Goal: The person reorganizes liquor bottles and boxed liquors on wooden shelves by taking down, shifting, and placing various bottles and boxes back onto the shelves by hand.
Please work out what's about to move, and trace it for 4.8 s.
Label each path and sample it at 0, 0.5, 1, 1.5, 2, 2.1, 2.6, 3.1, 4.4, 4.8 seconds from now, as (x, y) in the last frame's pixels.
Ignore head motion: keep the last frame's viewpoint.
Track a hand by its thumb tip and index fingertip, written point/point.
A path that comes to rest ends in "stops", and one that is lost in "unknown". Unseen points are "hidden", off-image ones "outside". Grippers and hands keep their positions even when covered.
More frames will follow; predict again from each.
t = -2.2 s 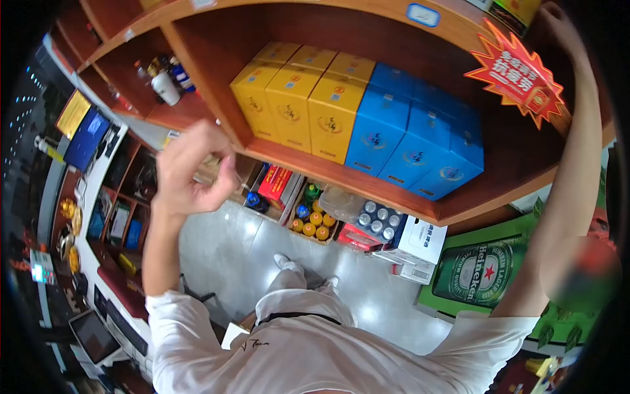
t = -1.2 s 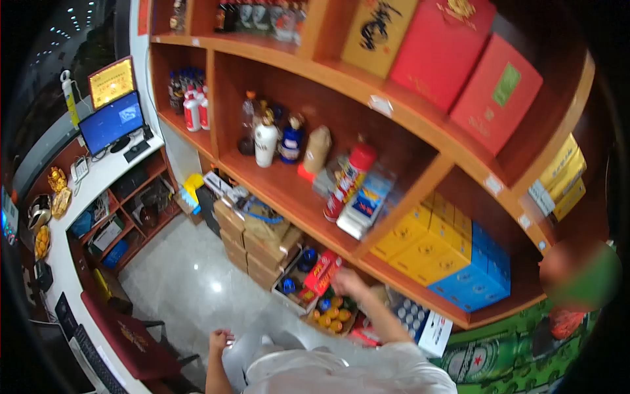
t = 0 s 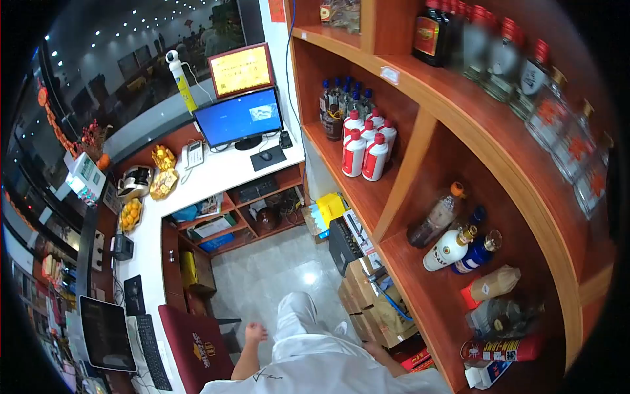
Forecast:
white liquor bottle with red cap and label: (375, 159) (375, 159) (375, 159) (375, 159) (375, 159) (375, 159) (357, 162) (356, 161) (360, 163) (373, 167)
white liquor bottle with red cap and label: (387, 139) (387, 139) (387, 139) (387, 139) (387, 139) (387, 139) (379, 153) (391, 155) (402, 157) (402, 157)
left hand: (261, 325)/(260, 324) (242, 284)/(244, 287) (222, 251)/(223, 254) (246, 235)/(245, 238) (303, 159)/(305, 158) (307, 156)/(311, 154) (343, 167)/(352, 147) (352, 173)/(350, 153) (348, 171)/(354, 154) (352, 175)/(360, 160)
right hand: (359, 344)/(360, 345) (340, 321)/(343, 325) (312, 279)/(314, 279) (314, 288)/(318, 292) (357, 167)/(363, 170) (361, 159)/(376, 158) (362, 160)/(388, 157) (378, 160)/(402, 159) (353, 174)/(375, 168) (358, 166)/(383, 169)

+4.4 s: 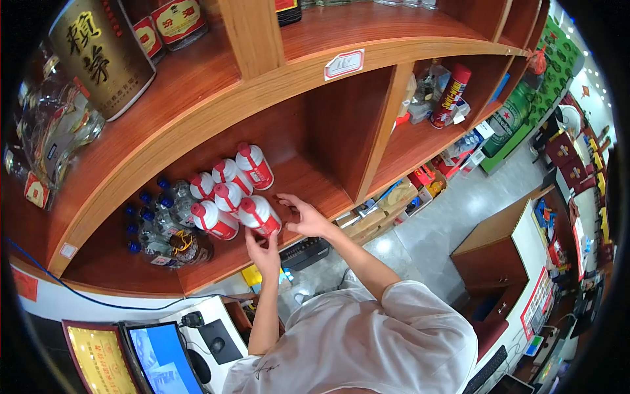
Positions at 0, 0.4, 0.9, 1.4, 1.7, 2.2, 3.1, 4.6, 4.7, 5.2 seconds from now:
white liquor bottle with red cap and label: (260, 216) (272, 198) (261, 191) stops
left hand: (275, 231)/(248, 223) (285, 226)/(263, 214) (273, 240)/(269, 235) (272, 238)/(269, 235) (267, 237)/(267, 235) (280, 246)/(280, 245) (372, 277)/(369, 279) (340, 274)/(341, 277) (339, 280)/(340, 283) (351, 321)/(357, 322)
right hand: (285, 224)/(279, 194) (276, 216)/(281, 185) (263, 208)/(269, 180) (262, 206)/(268, 176) (272, 207)/(277, 184) (362, 252)/(360, 250) (430, 301)/(429, 302) (404, 256)/(403, 255) (405, 258)/(404, 257) (423, 286)/(422, 285)

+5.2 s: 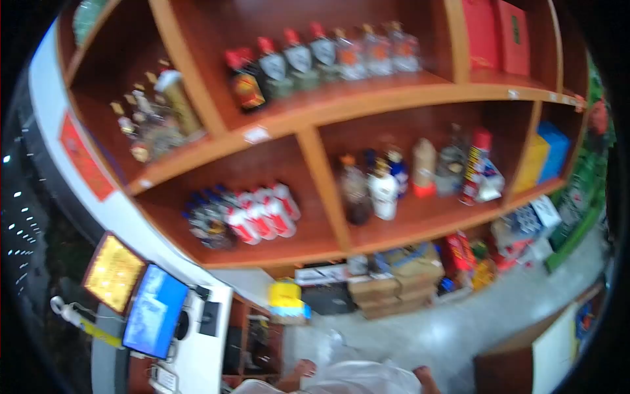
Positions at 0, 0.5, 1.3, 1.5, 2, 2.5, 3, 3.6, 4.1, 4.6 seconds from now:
yellow liquor box: (530, 163) (530, 163) (530, 163) (530, 163) (530, 163) (530, 163) (518, 159) stops
left hand: (313, 359)/(320, 365) (330, 352)/(331, 355) (447, 305)/(443, 308) (448, 302)/(445, 305) (447, 361)/(444, 362) (470, 299)/(467, 300) (465, 329)/(464, 331) (485, 282)/(483, 280) (510, 258)/(508, 257) (521, 243)/(520, 250)
right hand: (411, 370)/(412, 369) outside (512, 335)/(511, 336) (510, 334)/(508, 335) (532, 270)/(530, 270) (540, 163)/(537, 152) (518, 142)/(510, 133) stops

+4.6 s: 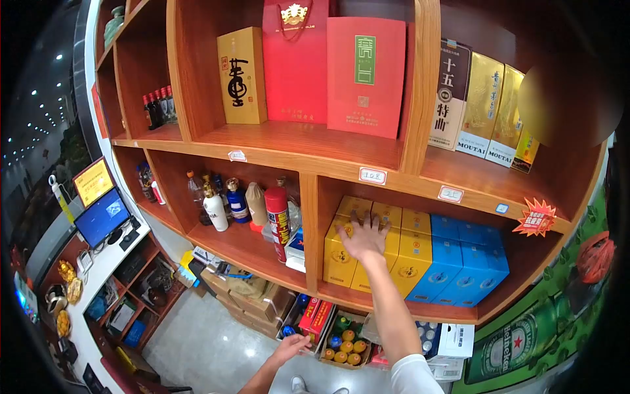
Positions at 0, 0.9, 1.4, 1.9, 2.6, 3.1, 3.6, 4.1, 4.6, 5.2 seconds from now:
yellow liquor box: (342, 251) (339, 255) (331, 265) (331, 263) (330, 266) (329, 290) (335, 335) (387, 324) (370, 311) (362, 331)
left hand: (308, 337)/(309, 344) (301, 365)/(305, 367) (307, 378)/(309, 378) (323, 389)/(324, 389) (335, 385)/(334, 381) (333, 386)/(329, 364) (340, 360)/(324, 330) (381, 384)/(375, 348) (367, 386)/(358, 337) (346, 377)/(327, 322)
right hand: (342, 227)/(357, 212) (328, 253)/(346, 224) (333, 291)/(337, 249) (342, 282)/(334, 252) (341, 285)/(329, 256) (329, 312)/(318, 291) outside/(366, 388) outside/(472, 382) outside/(430, 315) (349, 373)/(362, 326)

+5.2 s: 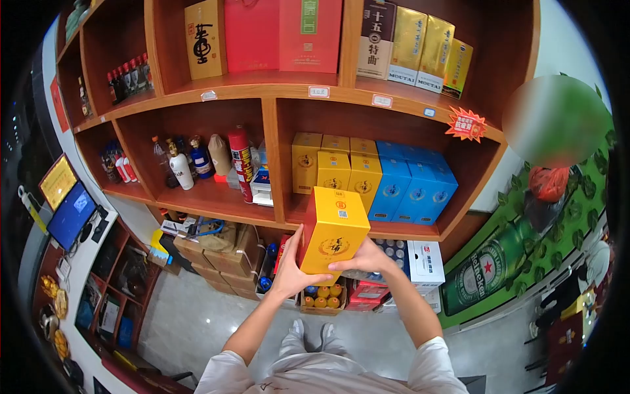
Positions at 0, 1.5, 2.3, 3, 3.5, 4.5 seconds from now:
yellow liquor box: (333, 232) (297, 196) (306, 198) (304, 187) (301, 188) (302, 178)
left hand: (329, 276)/(300, 224) (310, 229)/(283, 215) (303, 207)/(316, 161) (305, 188)/(316, 152) (304, 202)/(326, 172) (306, 189)/(321, 170)
right hand: (330, 266)/(331, 220) (312, 222)/(319, 203) (329, 188)/(324, 149) (335, 185)/(326, 152) (334, 182)/(329, 153) (334, 173)/(330, 154)

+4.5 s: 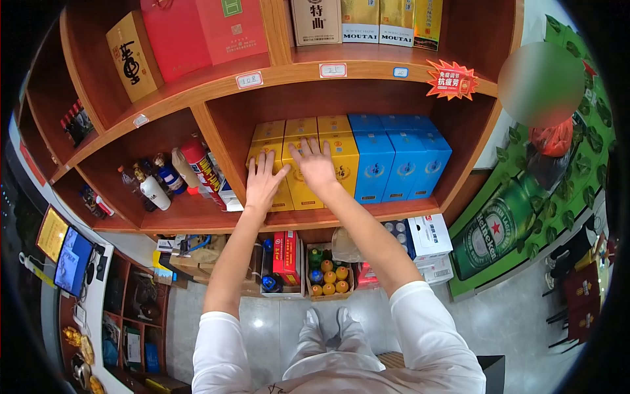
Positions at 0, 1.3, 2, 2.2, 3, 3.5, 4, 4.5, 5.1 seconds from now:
dark brown and cream liquor box: (316, 17) (316, 17) (343, 4) (333, 4) (328, 21) (402, 114) (138, 32) (114, 69) (119, 67)
left hand: (276, 189)/(287, 165) (282, 187)/(284, 157) (281, 188)/(284, 156) (283, 188)/(283, 155) (337, 161)/(297, 107) (355, 125)/(289, 66) (134, 102)/(78, 93) (112, 98)/(82, 92) (127, 100)/(100, 88)
right hand: (302, 164)/(293, 144) (303, 181)/(295, 152) outside outside (347, 30)/outside (464, 165)/(512, 96) unknown

